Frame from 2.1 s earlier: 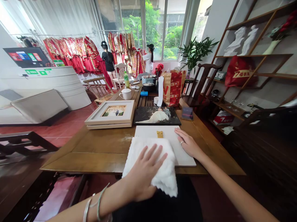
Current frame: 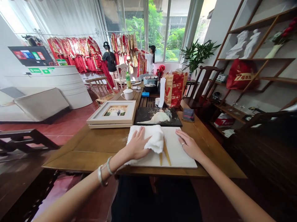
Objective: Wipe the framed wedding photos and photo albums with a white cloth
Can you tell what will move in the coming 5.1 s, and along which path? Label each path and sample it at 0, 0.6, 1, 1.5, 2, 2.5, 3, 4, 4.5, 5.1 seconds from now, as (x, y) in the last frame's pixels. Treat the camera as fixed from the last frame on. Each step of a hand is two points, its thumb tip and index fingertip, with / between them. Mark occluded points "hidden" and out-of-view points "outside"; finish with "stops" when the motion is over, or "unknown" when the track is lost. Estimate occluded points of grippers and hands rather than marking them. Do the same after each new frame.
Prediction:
white cloth: (146, 141) (148, 157) (151, 136) (161, 137) (164, 150) (166, 142) (169, 148) (167, 135) (176, 177) (176, 171)
left hand: (150, 147)/(153, 137) (150, 171)/(159, 147) (158, 146)/(159, 132) (169, 148)/(172, 134) (172, 162)/(174, 142) (177, 156)/(177, 138) (180, 161)/(179, 141) (180, 147)/(175, 130) (191, 206)/(188, 164) (192, 192)/(186, 156)

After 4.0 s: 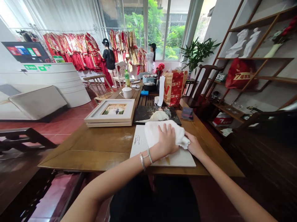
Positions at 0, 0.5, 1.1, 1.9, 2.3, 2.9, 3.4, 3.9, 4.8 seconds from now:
white cloth: (165, 134) (174, 177) (174, 171) (169, 174) (159, 133) (165, 157) (154, 134) (153, 155) (149, 147)
left hand: (178, 146)/(174, 129) (189, 206)/(186, 164) (190, 192)/(184, 155) (183, 196)/(182, 161) (166, 143)/(167, 130) (175, 183)/(178, 154) (160, 143)/(162, 131) (156, 173)/(165, 150) (151, 162)/(160, 148)

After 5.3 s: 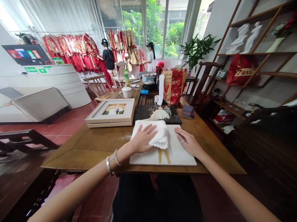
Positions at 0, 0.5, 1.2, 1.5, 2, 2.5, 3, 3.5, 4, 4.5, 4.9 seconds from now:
white cloth: (150, 134) (150, 146) (152, 134) (150, 152) (152, 135) (152, 158) (152, 134) (159, 134) (166, 155) (164, 137) (170, 161)
left hand: (153, 146)/(158, 134) (152, 161)/(162, 146) (158, 144)/(162, 133) (152, 168)/(163, 148) (157, 147)/(161, 134) (157, 178)/(165, 150) (158, 146)/(160, 133) (169, 146)/(169, 130) (181, 174)/(179, 148) (177, 149)/(173, 132) (186, 183)/(183, 153)

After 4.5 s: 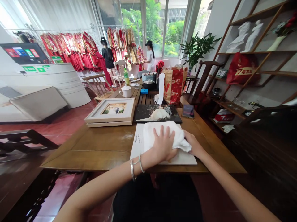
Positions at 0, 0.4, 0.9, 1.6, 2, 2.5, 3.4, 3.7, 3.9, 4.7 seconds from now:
white cloth: (165, 137) (171, 161) (166, 142) (164, 152) (159, 142) (158, 155) (147, 142) (147, 138) (147, 157) (145, 153)
left hand: (178, 149)/(174, 132) (188, 184)/(184, 153) (178, 157)/(177, 137) (174, 170)/(177, 148) (168, 158)/(172, 142) (165, 173)/(172, 151) (156, 157)/(156, 136) (153, 152)/(156, 134) (148, 175)/(159, 148) (150, 169)/(159, 145)

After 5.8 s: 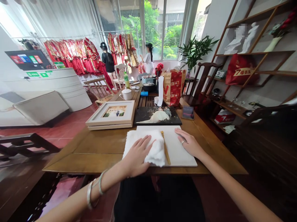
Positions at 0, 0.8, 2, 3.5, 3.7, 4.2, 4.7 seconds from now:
white cloth: (144, 147) (152, 143) (164, 132) (171, 158) (165, 136) (169, 169) (161, 140)
left hand: (149, 160)/(155, 144) (161, 156)/(163, 138) (176, 142)/(173, 127) (186, 176)/(182, 148) (177, 150)/(174, 132) (184, 191)/(181, 159) (173, 154)/(172, 137)

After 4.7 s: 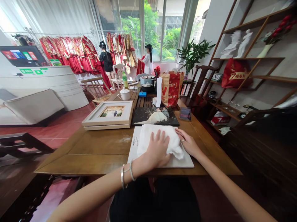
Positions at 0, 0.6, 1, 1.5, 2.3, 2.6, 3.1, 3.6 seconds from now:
white cloth: (159, 141) (154, 138) (147, 161) (146, 136) (94, 147) stops
white wedding photo panel with yellow stand: (160, 147) (161, 146) (161, 146) (160, 147) (159, 146) (158, 146) (158, 146) (164, 137)
left hand: (171, 155)/(170, 138) (163, 148)/(163, 134) (149, 176)/(159, 151) (152, 148)/(154, 133) (92, 163)/(108, 142) (121, 171)/(126, 154) (133, 150)/(133, 146) (154, 133)/(146, 129)
right hand: (178, 135)/(174, 129) (179, 135)/(174, 129) (179, 135)/(174, 129) (178, 135)/(173, 129) (177, 136)/(175, 129) (179, 144)/(181, 135) (178, 150)/(180, 139) (175, 163)/(177, 140)

